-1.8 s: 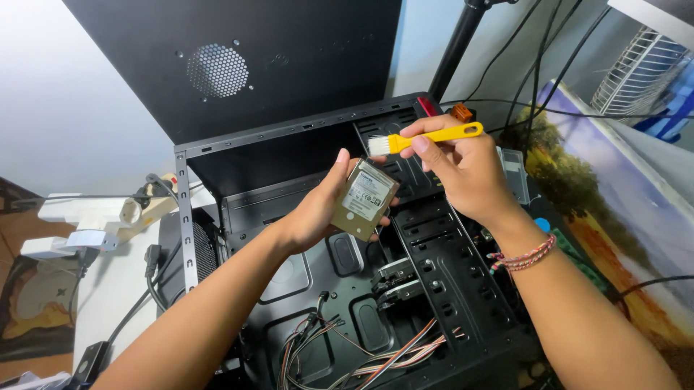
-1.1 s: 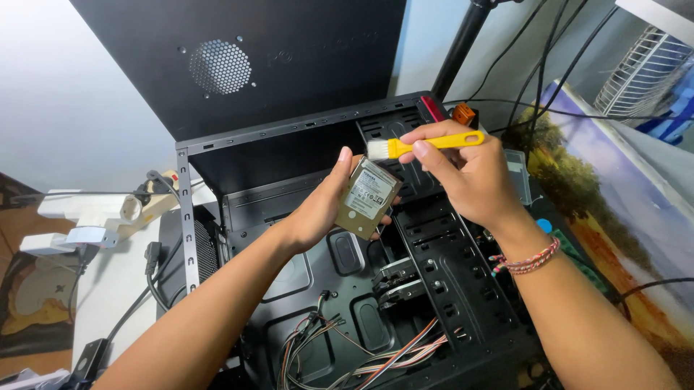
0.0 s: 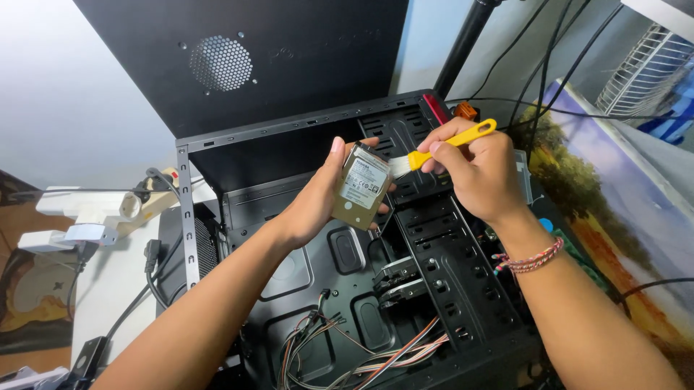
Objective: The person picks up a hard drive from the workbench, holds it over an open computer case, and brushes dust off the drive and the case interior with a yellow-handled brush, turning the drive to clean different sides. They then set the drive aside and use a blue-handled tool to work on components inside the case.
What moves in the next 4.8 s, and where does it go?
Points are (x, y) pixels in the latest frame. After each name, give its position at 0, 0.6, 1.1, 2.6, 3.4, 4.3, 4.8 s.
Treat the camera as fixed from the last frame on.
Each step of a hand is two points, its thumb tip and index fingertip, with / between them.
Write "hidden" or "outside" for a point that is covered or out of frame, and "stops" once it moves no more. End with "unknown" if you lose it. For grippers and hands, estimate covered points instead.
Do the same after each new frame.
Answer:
small hard drive: (362, 187) (361, 187) (361, 187) (356, 175) (357, 175) (351, 170) (352, 171)
yellow-handled brush: (442, 145) (443, 143) (446, 145) (430, 150) (410, 161) (418, 157) (418, 157)
left hand: (335, 138)/(377, 143) (334, 138)/(376, 140) (336, 138)/(376, 141) (327, 135)/(360, 129) (326, 134)/(360, 129) (319, 134)/(352, 126) (320, 133)/(355, 125)
right hand: (434, 143)/(425, 149) (437, 140)/(424, 143) (436, 141)/(428, 147) (423, 147)/(412, 151) (411, 163)/(398, 156) (426, 156)/(417, 150) (423, 158)/(418, 149)

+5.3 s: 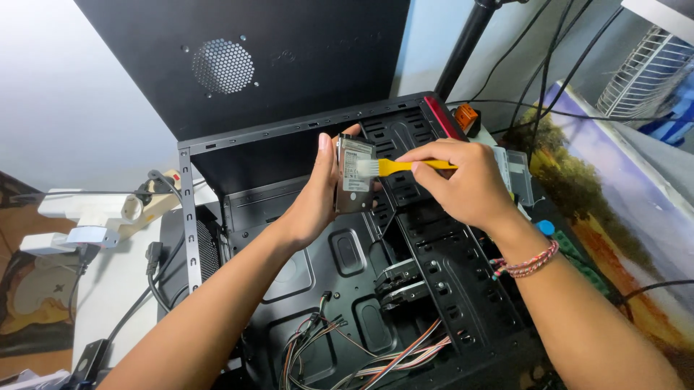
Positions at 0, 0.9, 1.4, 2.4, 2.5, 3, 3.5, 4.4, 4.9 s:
yellow-handled brush: (408, 166) (412, 167) (412, 167) (394, 165) (403, 158) (392, 176) (405, 167) (418, 162) (407, 165)
right hand: (415, 165)/(404, 158) (420, 170)/(413, 163) (417, 167)/(412, 162) (404, 166)/(402, 163) (411, 156)/(412, 157) (397, 174)/(400, 174) (414, 165)/(416, 161) (425, 158)/(424, 157) (416, 163)/(411, 158)

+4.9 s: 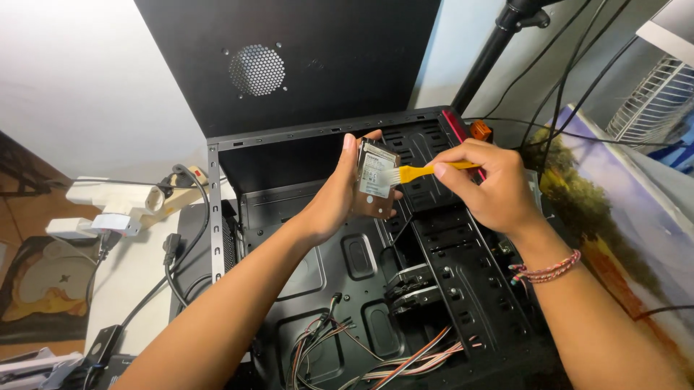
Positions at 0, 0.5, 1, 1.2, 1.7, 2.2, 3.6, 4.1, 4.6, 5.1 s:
small hard drive: (375, 179) (377, 177) (377, 178) (380, 177) (376, 175) (367, 169) (354, 160) (353, 162) (353, 163) (358, 166)
yellow-handled brush: (429, 170) (410, 183) (421, 178) (421, 183) (434, 174) (414, 197) (418, 170) (407, 181) (403, 186) (396, 199)
left hand: (345, 136)/(378, 132) (341, 136)/(381, 133) (341, 135)/(379, 134) (343, 134)/(380, 133) (337, 131)/(376, 130) (328, 131)/(364, 125) (312, 126)/(344, 114) (317, 128)/(344, 116) (317, 128)/(346, 117) (323, 132)/(351, 122)
right hand: (438, 169)/(433, 164) (417, 183)/(415, 179) (431, 176)/(431, 175) (430, 179)/(430, 177) (443, 170)/(445, 168) (419, 194)/(425, 195) (430, 171)/(418, 164) (420, 183)/(403, 176) (415, 189)/(400, 180) (406, 201)/(391, 191)

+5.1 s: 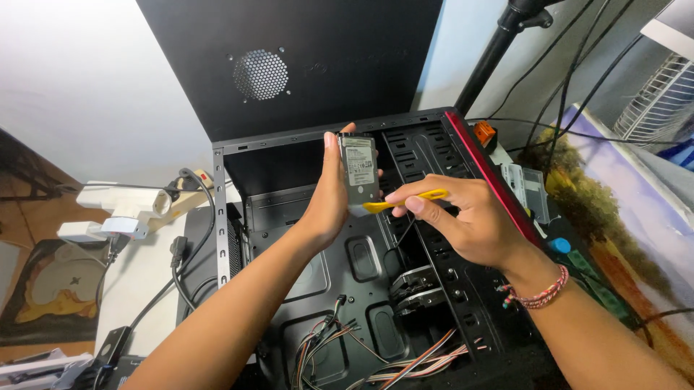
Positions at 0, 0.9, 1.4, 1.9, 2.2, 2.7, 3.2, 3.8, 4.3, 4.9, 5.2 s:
small hard drive: (360, 169) (359, 170) (357, 168) (355, 166) (356, 167) (362, 164) (352, 162) (348, 160) (350, 161) (393, 168) (400, 186)
yellow-handled brush: (398, 203) (402, 205) (410, 183) (418, 182) (404, 195) (440, 155) (419, 180) (423, 182) (437, 164) (439, 166) (445, 160)
left hand: (325, 136)/(353, 125) (321, 137)/(351, 124) (321, 137)/(349, 123) (317, 136)/(346, 121) (319, 136)/(347, 120) (352, 140)/(342, 109) (329, 136)/(347, 133) (323, 132)/(334, 124) (328, 133)/(335, 121) (401, 184)/(394, 141) (417, 205)/(411, 150)
right hand: (408, 204)/(393, 195) (410, 203)/(394, 202) (421, 179)/(406, 176) (426, 177)/(412, 179) (410, 194)/(400, 191) (443, 159)/(442, 150) (427, 184)/(418, 174) (429, 186)/(426, 176) (441, 166)/(441, 153) (456, 174)/(450, 164) (460, 168)/(459, 156)

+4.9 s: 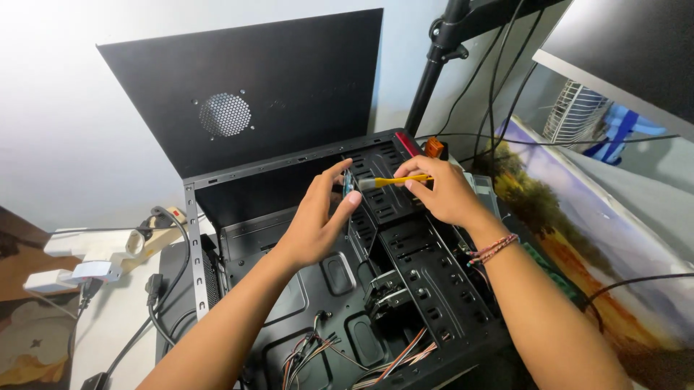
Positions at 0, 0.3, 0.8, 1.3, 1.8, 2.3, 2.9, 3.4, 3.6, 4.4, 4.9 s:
small hard drive: (348, 184) (355, 199) (360, 205) (361, 214) (393, 232) (495, 224) (535, 210) (552, 209) (550, 210) (502, 192) (377, 187)
yellow-handled brush: (396, 180) (400, 174) (382, 168) (387, 174) (392, 166) stops
dark blue-handled screwdriver: hidden hidden hidden hidden hidden (501, 277) (501, 277) (501, 277) (515, 284) (536, 225) (443, 174)
left hand: (356, 197)/(347, 161) (371, 213)/(362, 167) (376, 222)/(368, 176) (377, 233)/(368, 180) (407, 264)/(405, 195) (491, 261)/(492, 189) (540, 242)/(533, 178) (561, 240)/(547, 180) (558, 242)/(545, 182) (507, 199)/(492, 147) (378, 170)/(372, 142)
right hand: (407, 185)/(401, 176) (409, 178)/(407, 169) (393, 174)/(386, 164) (404, 185)/(399, 173) (448, 247)/(445, 239) (527, 250)/(530, 250) (516, 279)/(523, 274) (538, 277)/(541, 271) (517, 277)/(526, 273) (548, 231)/(549, 218) (438, 181)/(438, 167)

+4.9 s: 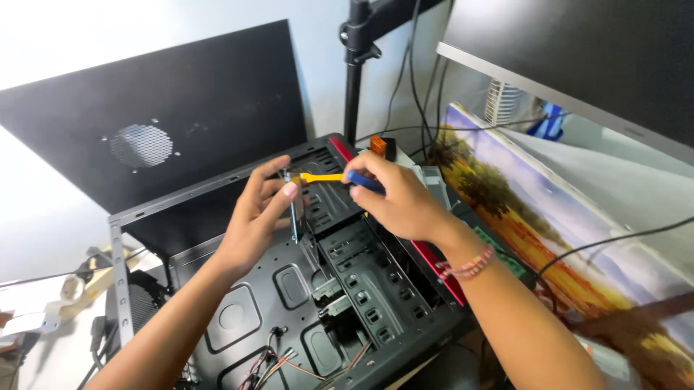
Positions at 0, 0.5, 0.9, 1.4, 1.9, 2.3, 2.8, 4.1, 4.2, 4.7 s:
small hard drive: (295, 206) (279, 207) (285, 207) (282, 207) (278, 208) (287, 215) (294, 224) (283, 236) (285, 241) (282, 227)
dark blue-handled screwdriver: (365, 182) (309, 191) (314, 208) (323, 207) (318, 215) (326, 209) (330, 210) (333, 225) (332, 227) (328, 218)
left hand: (290, 189)/(286, 160) (272, 191)/(274, 167) (288, 216)/(266, 165) (293, 235)/(261, 166) (297, 236)/(257, 173) (291, 242)/(272, 183) (289, 248)/(290, 200) (266, 239)/(268, 229) (270, 246)/(272, 235) (235, 192)/(245, 170)
right hand: (353, 192)/(351, 178) (286, 238)/(273, 166) (286, 248)/(273, 170) (283, 248)/(281, 168) (285, 240)/(272, 174) (307, 202)/(287, 173) (310, 206)/(290, 181) (307, 245)/(299, 212) (308, 259)/(285, 202) (296, 233)/(288, 192)

